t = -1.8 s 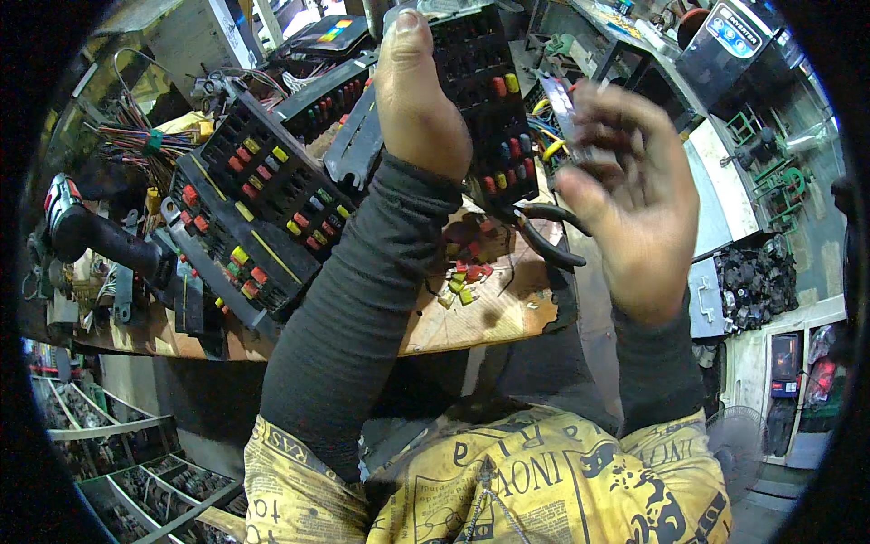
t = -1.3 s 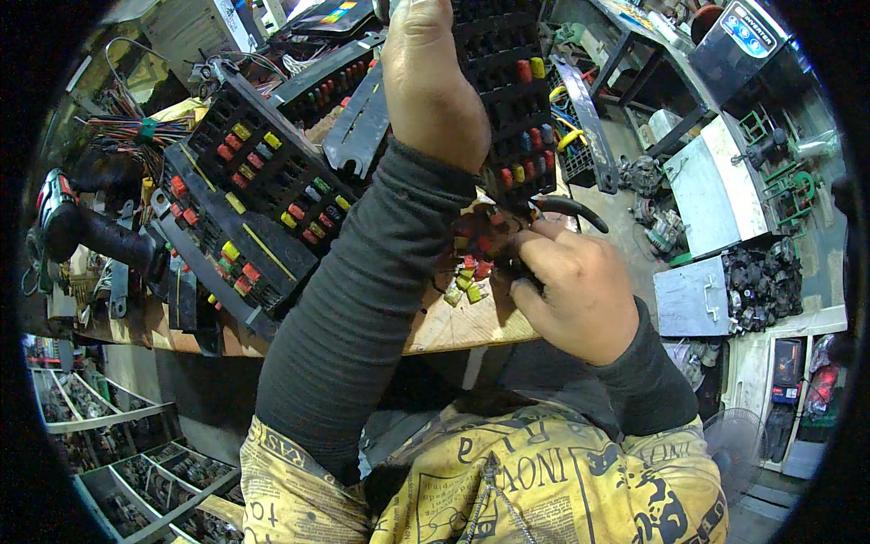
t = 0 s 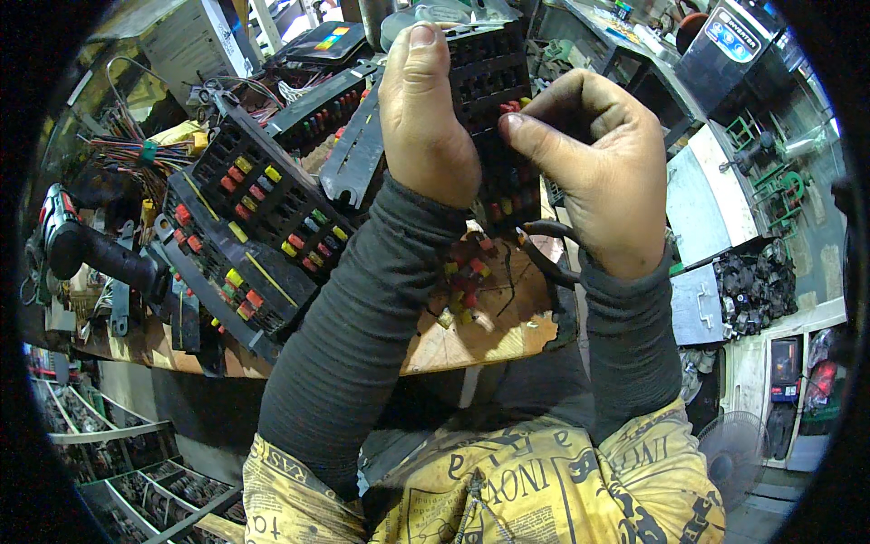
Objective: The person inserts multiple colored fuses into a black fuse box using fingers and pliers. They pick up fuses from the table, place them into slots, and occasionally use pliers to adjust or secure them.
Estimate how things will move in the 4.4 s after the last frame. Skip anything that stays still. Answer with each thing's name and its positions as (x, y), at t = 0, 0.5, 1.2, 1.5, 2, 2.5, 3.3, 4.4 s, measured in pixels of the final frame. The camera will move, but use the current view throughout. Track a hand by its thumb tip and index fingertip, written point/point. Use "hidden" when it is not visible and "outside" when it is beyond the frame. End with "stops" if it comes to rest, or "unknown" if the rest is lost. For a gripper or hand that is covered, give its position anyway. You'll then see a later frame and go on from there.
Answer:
black fuse box: (489, 122) (492, 130) (503, 133) (498, 128) (501, 137) (492, 119) (501, 118) (508, 121)
red blade fuse: (507, 110) (509, 113) (510, 109) (502, 102) (503, 92) (499, 107) hidden hidden
red blade fuse: hidden hidden hidden hidden hidden (504, 250) (505, 113) (499, 110)
left hand: (366, 31)/(457, 30) (400, 33)/(458, 34) (415, 34)/(478, 32) (398, 21)/(476, 19) (382, 17)/(458, 8) (386, 30)/(472, 31) (403, 27)/(458, 17) (427, 25)/(487, 26)
right hand: (501, 126)/(516, 116) (519, 131)/(523, 41) (488, 123)/(506, 57) (506, 172)/(540, 80) (511, 275)/(494, 253) (522, 265)/(517, 238) (530, 138)/(514, 104) (490, 126)/(500, 2)

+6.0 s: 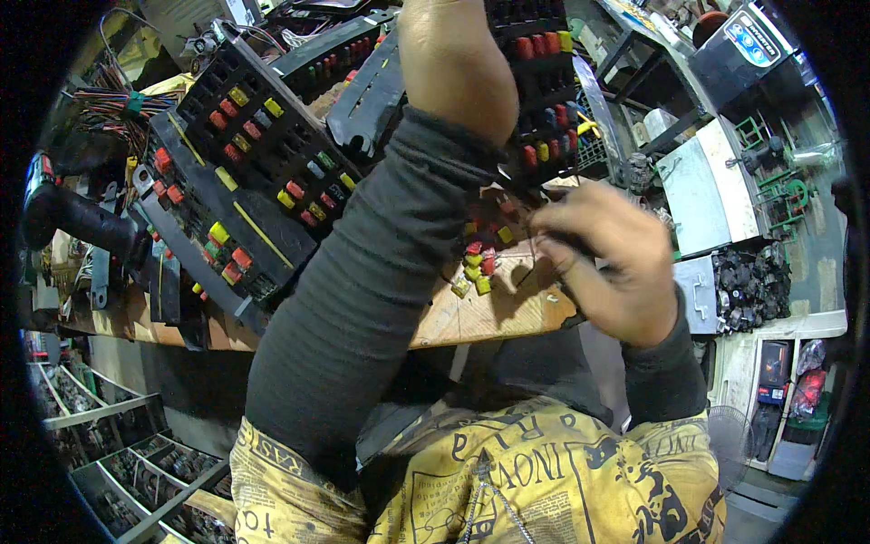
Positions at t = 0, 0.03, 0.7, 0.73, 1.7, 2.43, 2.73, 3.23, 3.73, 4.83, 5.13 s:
black fuse box: (530, 79) (531, 79) (527, 64) (526, 64) (519, 66) (546, 61) (543, 62) (544, 79) (530, 75) (522, 71) (505, 67)
red blade fuse: (538, 45) (540, 47) (538, 51) (538, 50) hidden hidden hidden hidden (534, 45) (529, 63) (510, 60)
red blade fuse: (525, 48) (527, 49) (524, 54) (525, 54) hidden hidden hidden hidden (520, 48) (513, 66) (495, 64)
yellow blade fuse: (506, 235) (506, 235) (547, 206) (561, 186) (517, 50) hidden hidden hidden (505, 52) (499, 69) (479, 69)
red blade fuse: hidden hidden hidden hidden hidden hidden hidden hidden hidden (509, 220) (624, 95)
right hand: (554, 225)/(553, 191) (543, 249)/(533, 223) (556, 222)/(564, 200) (564, 210)/(578, 190) (534, 67)/(537, 44) (527, 80)/outside (539, 73)/outside (553, 67)/outside (514, 274)/(493, 254) (531, 247)/(516, 212) (617, 107)/(639, 94)

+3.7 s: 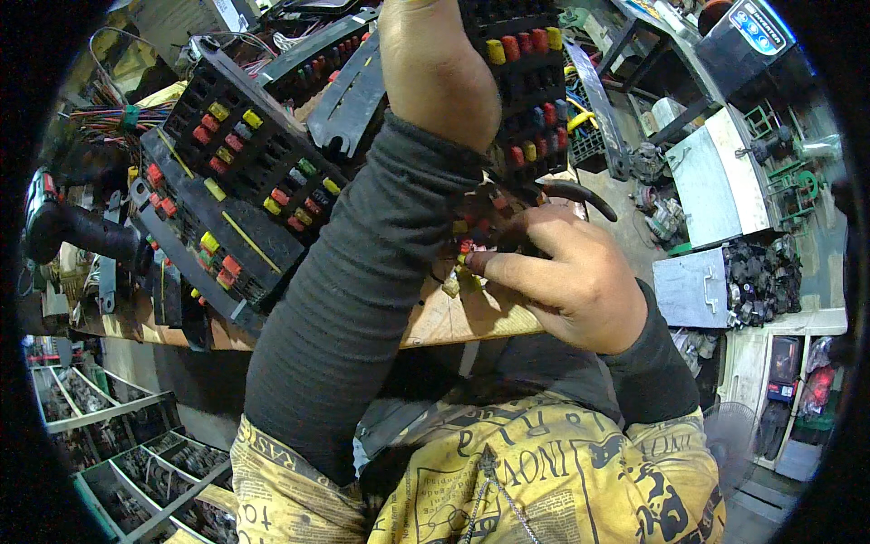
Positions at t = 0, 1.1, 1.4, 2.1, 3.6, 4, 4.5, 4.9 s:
black fuse box: (523, 75) (514, 72) (495, 69) (488, 57) (529, 69) (524, 84) (521, 70) (517, 83)
red blade fuse: (526, 44) (521, 62) (500, 61) hidden hidden hidden hidden hidden
red blade fuse: (511, 48) (505, 66) (484, 66) (491, 68) hidden hidden hidden hidden
yellow blade fuse: (496, 52) (490, 71) (467, 72) (476, 75) hidden hidden hidden hidden
red blade fuse: hidden (505, 228) (621, 94) (515, 8) hidden hidden hidden hidden
left hand: outside outside outside outside (551, 1)/outside (554, 3)/outside outside outside
right hand: (513, 281)/(491, 263) (529, 255)/(511, 221) (614, 108)/(637, 93) (505, 35)/(538, 32) (565, 69)/(556, 40) (554, 64)/(581, 6) (526, 79)/(528, 17) (543, 70)/(539, 18)

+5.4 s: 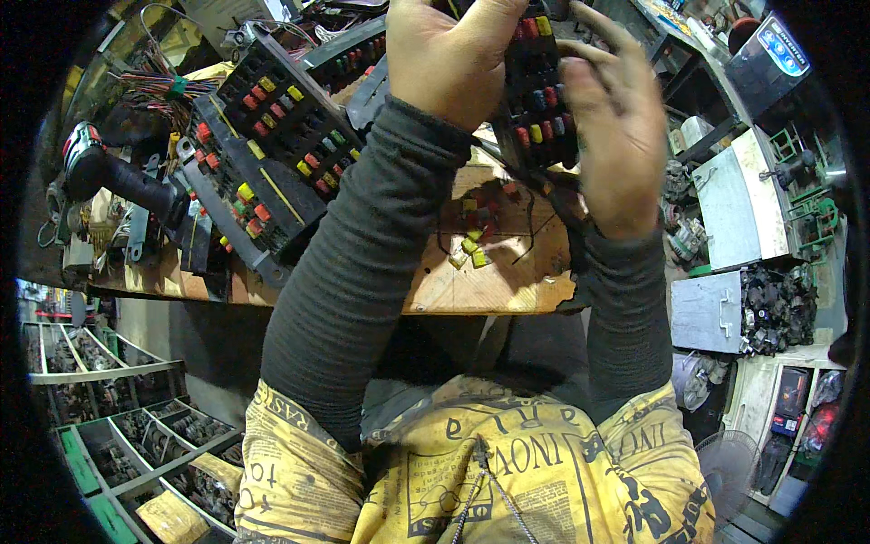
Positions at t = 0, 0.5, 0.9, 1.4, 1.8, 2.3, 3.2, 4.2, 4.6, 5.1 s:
black fuse box: (527, 68) (506, 61) (508, 58) (511, 64) (508, 67) (523, 70) (546, 64) (537, 70) (537, 79) (538, 83)
red blade fuse: hidden (495, 37) (503, 42) hidden hidden hidden hidden hidden (542, 61) hidden
red blade fuse: hidden (482, 42) (491, 47) (517, 54) hidden hidden hidden hidden (529, 64) hidden
yellow blade fuse: hidden (469, 47) (479, 52) (506, 58) (508, 61) (512, 64) hidden hidden (517, 66) hidden
red blade fuse: hidden (482, 7) (491, 13) (516, 19) (522, 21) hidden hidden hidden (539, 30) hidden
left hand: outside outside outside outside outside (529, 16)/outside outside outside (503, 1)/outside (539, 26)/outside
right hand: (563, 69)/(582, 21) (539, 212)/(530, 197) (531, 212)/(526, 195) (542, 33)/(545, 28) (521, 36)/(530, 39) (531, 30)/(556, 28) (552, 201)/(554, 179) (500, 282)/(485, 260) (503, 286)/(489, 262) (499, 288)/(492, 263)

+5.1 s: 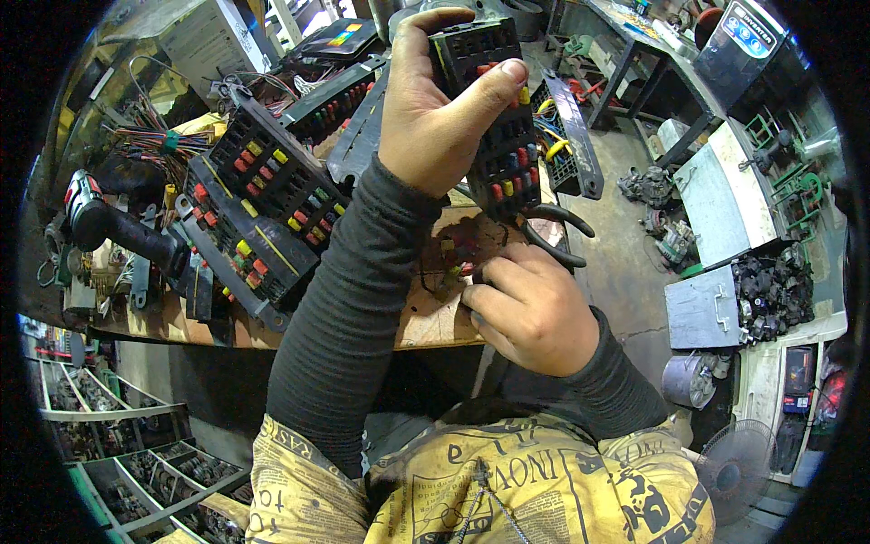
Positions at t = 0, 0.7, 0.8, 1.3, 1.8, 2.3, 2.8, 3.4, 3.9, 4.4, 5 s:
black fuse box: (500, 122) (499, 123) (498, 122) (494, 120) (469, 110) (465, 108) (489, 120) (505, 129) (506, 127) (480, 109) (471, 101)
red blade fuse: hidden hidden hidden (503, 103) hidden hidden hidden hidden hidden (480, 93) (464, 82)
red blade fuse: hidden hidden hidden (492, 108) hidden hidden hidden hidden hidden (469, 97) (453, 89)
yellow blade fuse: hidden hidden hidden (483, 113) (478, 105) hidden hidden hidden hidden (457, 103) (442, 95)
red blade fuse: hidden hidden hidden (497, 75) (483, 62) hidden hidden hidden hidden (469, 64) (447, 56)
red blade fuse: (484, 71) (484, 75) (484, 76) (485, 79) hidden hidden hidden hidden hidden (457, 69) (435, 62)
yellow blade fuse: hidden hidden hidden hidden (469, 72) (462, 71) hidden hidden hidden (442, 75) (419, 71)
left hand: (495, 68)/(462, 22) (496, 59)/(471, 22) (496, 60)/(471, 22) (385, 28)/(462, 17) (353, 36)/(449, 12) (359, 41)/(445, 14) (494, 54)/(466, 23) (511, 68)/(478, 28) (508, 64)/(477, 29) (403, 19)/(434, 9) (363, 27)/(412, 14)
right hand: (484, 317)/(474, 295) (487, 325)/(475, 297) (490, 326)/(475, 298) (505, 296)/(493, 280) (488, 74)/(508, 44) (477, 86)/(483, 71) (483, 80)/(524, 14) (505, 94)/(502, 16) (504, 94)/(496, 12) (506, 132)/(522, 30) (497, 284)/(484, 254)

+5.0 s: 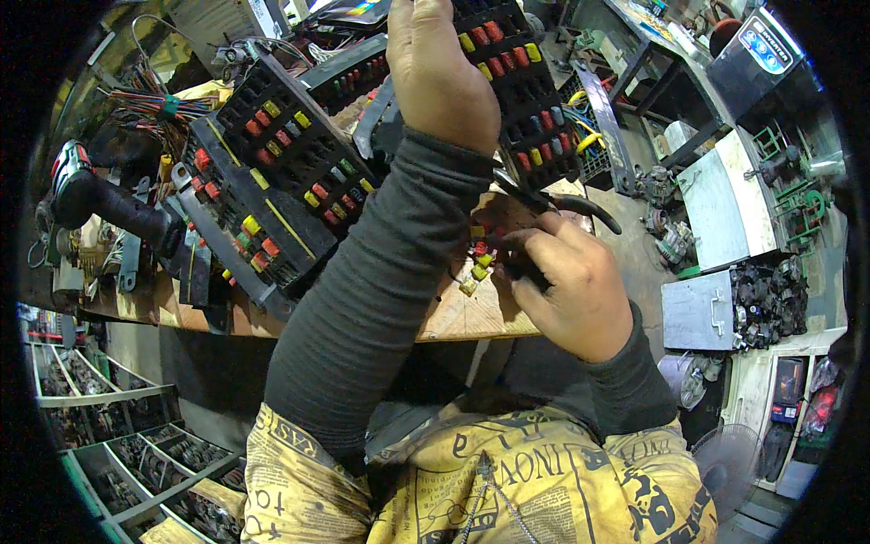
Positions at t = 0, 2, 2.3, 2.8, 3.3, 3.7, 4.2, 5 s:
black fuse box: (514, 82) (535, 114) (539, 108) (540, 116) (530, 110) (513, 89) (524, 90) (512, 96)
red blade fuse: (508, 61) (534, 107) (530, 102) (525, 93) (509, 87) (507, 64) (522, 73) (516, 87)
red blade fuse: (496, 67) (521, 111) hidden hidden hidden (495, 69) (512, 78) (504, 92)
yellow blade fuse: (484, 72) hidden hidden hidden hidden (483, 74) (500, 83) (492, 97)
red blade fuse: (493, 31) hidden hidden hidden hidden (492, 34) (510, 42) (505, 58)
red blade fuse: (480, 37) hidden hidden hidden hidden (479, 39) (498, 47) (491, 64)
yellow blade fuse: (466, 42) hidden hidden hidden hidden (465, 45) (483, 53) (478, 69)
red blade fuse: (506, 250) hidden hidden hidden hidden (477, 5) (496, 12) (491, 30)
left hand: outside (499, 20)/(506, 17) (523, 15)/(504, 8) (475, 3)/(482, 10) outside/(457, 0) outside outside (386, 5)/outside
right hand: (521, 276)/(511, 243) (515, 46)/outside (517, 32)/outside (527, 43)/(502, 28) (500, 32)/(482, 24) (528, 254)/(518, 232) (506, 277)/(496, 259) (535, 251)/(538, 237)

